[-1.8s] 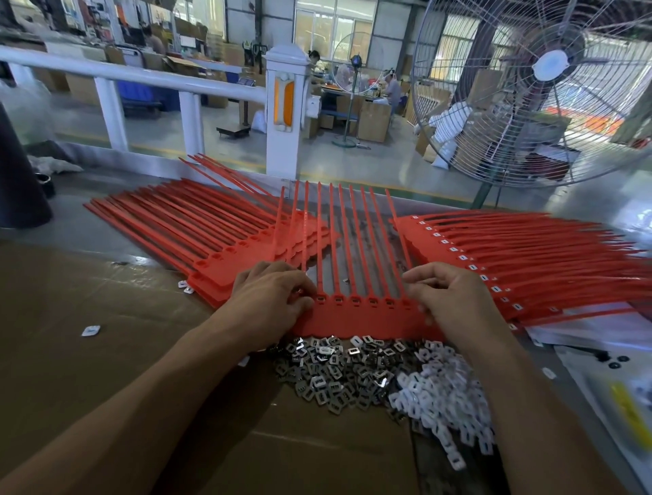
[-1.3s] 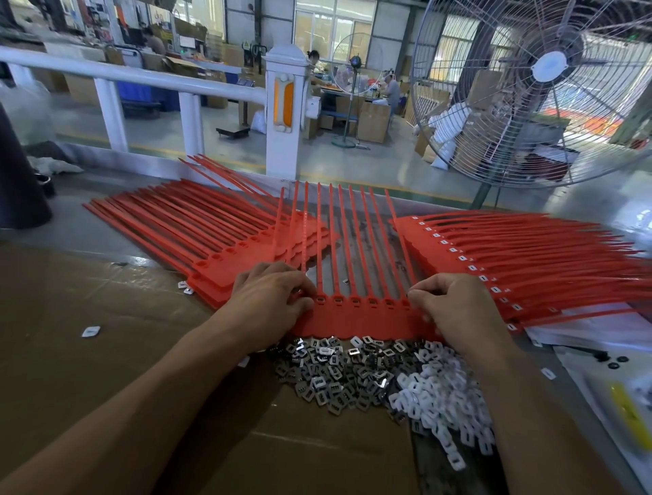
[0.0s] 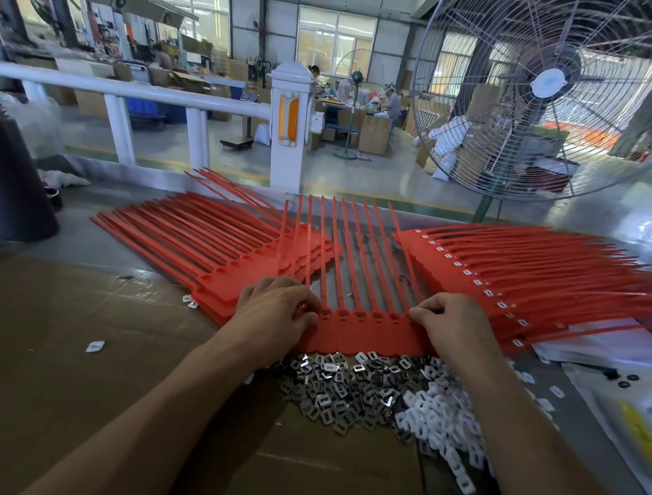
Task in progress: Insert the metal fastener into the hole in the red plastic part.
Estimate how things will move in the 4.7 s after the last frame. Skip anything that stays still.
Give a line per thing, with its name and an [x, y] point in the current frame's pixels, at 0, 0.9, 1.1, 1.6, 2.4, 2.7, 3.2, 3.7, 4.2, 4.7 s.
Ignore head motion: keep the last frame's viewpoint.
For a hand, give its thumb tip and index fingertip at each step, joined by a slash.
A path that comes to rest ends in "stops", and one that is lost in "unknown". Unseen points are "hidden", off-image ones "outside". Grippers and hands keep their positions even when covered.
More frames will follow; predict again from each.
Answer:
metal fastener: [411, 313] hidden hidden hidden hidden [393, 317] stops
metal fastener: hidden hidden hidden [371, 359] [392, 314] [421, 300] [425, 316] stops
right hand: [410, 307]/[413, 315] [365, 349]/[368, 346] [361, 365]/[367, 356] [366, 355]/[373, 356] [389, 307]/[389, 319] [428, 303]/[421, 303] [427, 308]/[424, 316] [431, 309]/[427, 317] [425, 308]/[425, 314] [437, 317]/[423, 315]

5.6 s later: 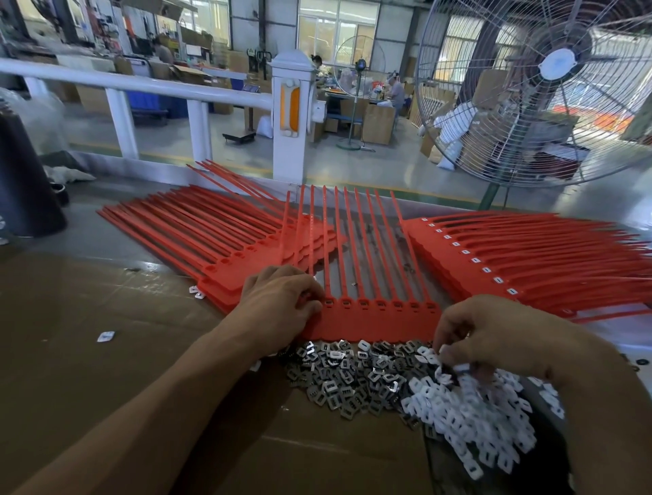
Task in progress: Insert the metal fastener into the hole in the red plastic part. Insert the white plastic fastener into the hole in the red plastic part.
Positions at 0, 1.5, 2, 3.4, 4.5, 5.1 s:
red plastic seal strip: [363, 316] [348, 318] [348, 318] [340, 314] stops
white plastic fastener: hidden [348, 288] [344, 287] [287, 291] [281, 297] [280, 299]
left hand: [323, 299]/[328, 288] [347, 290]/[346, 286] [346, 291]/[344, 282] [280, 291]/[285, 290] [283, 281]/[281, 283] [287, 284]/[274, 287]
right hand: [440, 359]/[439, 357] [350, 288]/[344, 296] [345, 286]/[337, 293] [326, 331]/[335, 329] [336, 317]/[341, 321] [334, 318]/[340, 321]

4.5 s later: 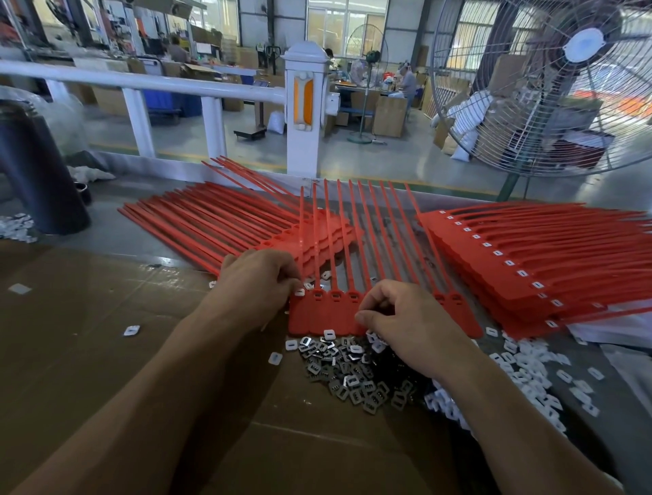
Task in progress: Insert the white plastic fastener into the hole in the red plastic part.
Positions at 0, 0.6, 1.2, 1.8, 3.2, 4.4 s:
white plastic fastener: hidden hidden hidden hidden [362, 281] [317, 294]
left hand: [301, 276]/[300, 278] [305, 278]/[293, 282] [301, 270]/[291, 286] [308, 283]/[294, 285] [363, 286]/[363, 280] [316, 287]/[319, 280]
right hand: [355, 311]/[360, 316] [354, 313]/[359, 316] [355, 313]/[360, 316] [355, 311]/[359, 313] [365, 277]/[358, 283] [353, 302]/[347, 300]

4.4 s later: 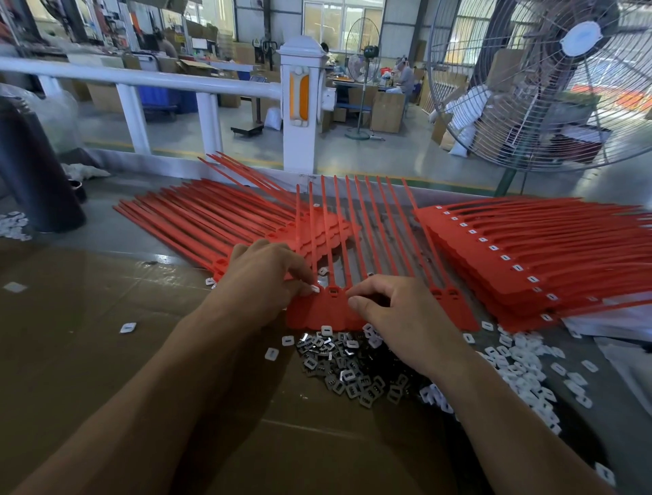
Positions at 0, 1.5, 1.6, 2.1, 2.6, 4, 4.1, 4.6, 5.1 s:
white plastic fastener: [326, 330] [338, 304] [340, 300] [335, 284] [332, 289] stops
white plastic fastener: hidden hidden hidden hidden hidden [367, 330] [365, 312] [351, 286] [352, 289]
left hand: [313, 282]/[317, 275] [320, 280]/[319, 278] [320, 279]/[319, 279] [322, 284]/[317, 282] [320, 282]/[317, 279] [321, 282]/[320, 276] [321, 281]/[321, 276] [325, 276]/[327, 273] [331, 280]/[331, 277]
right hand: [350, 297]/[344, 295] [337, 298]/[344, 301] [340, 295]/[344, 296] [337, 281]/[333, 274] [334, 283]/[330, 277] [360, 326]/[365, 319] [361, 312]/[364, 307] [352, 277]/[352, 280] [351, 277]/[350, 282]

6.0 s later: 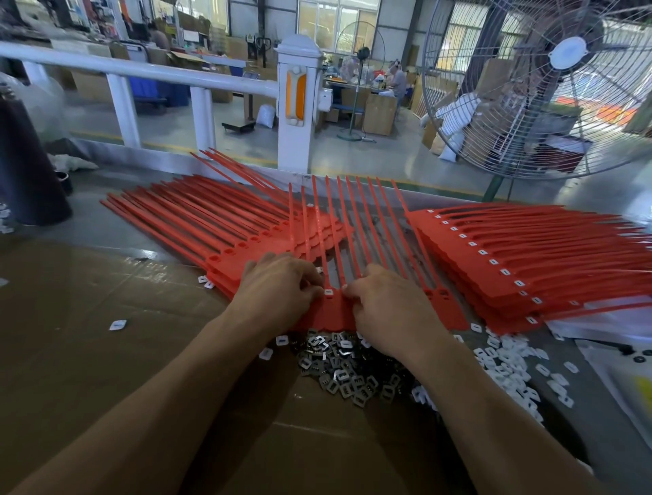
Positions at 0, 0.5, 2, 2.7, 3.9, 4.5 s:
white plastic fastener: hidden [371, 335] [364, 289] [365, 285] [362, 291] [363, 292]
right hand: [354, 294]/[340, 291] [365, 330]/[371, 325] [364, 277]/[362, 283] [370, 277]/[359, 275] [380, 288]/[357, 286] [376, 317]/[376, 314]

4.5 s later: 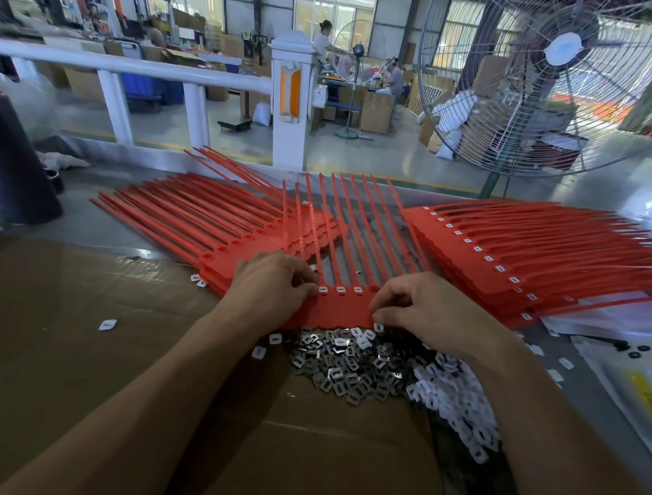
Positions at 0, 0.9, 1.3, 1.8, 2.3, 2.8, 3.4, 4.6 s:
white plastic fastener: [379, 327] [376, 288] [364, 326] [363, 329] [380, 287] [376, 284] [378, 277] [374, 288]
right hand: [370, 314]/[370, 312] [372, 287]/[371, 280] [380, 280]/[378, 284] [354, 327]/[361, 322] [383, 282]/[376, 279] [377, 281]/[374, 274] [382, 273]/[382, 280] [379, 280]/[370, 277]

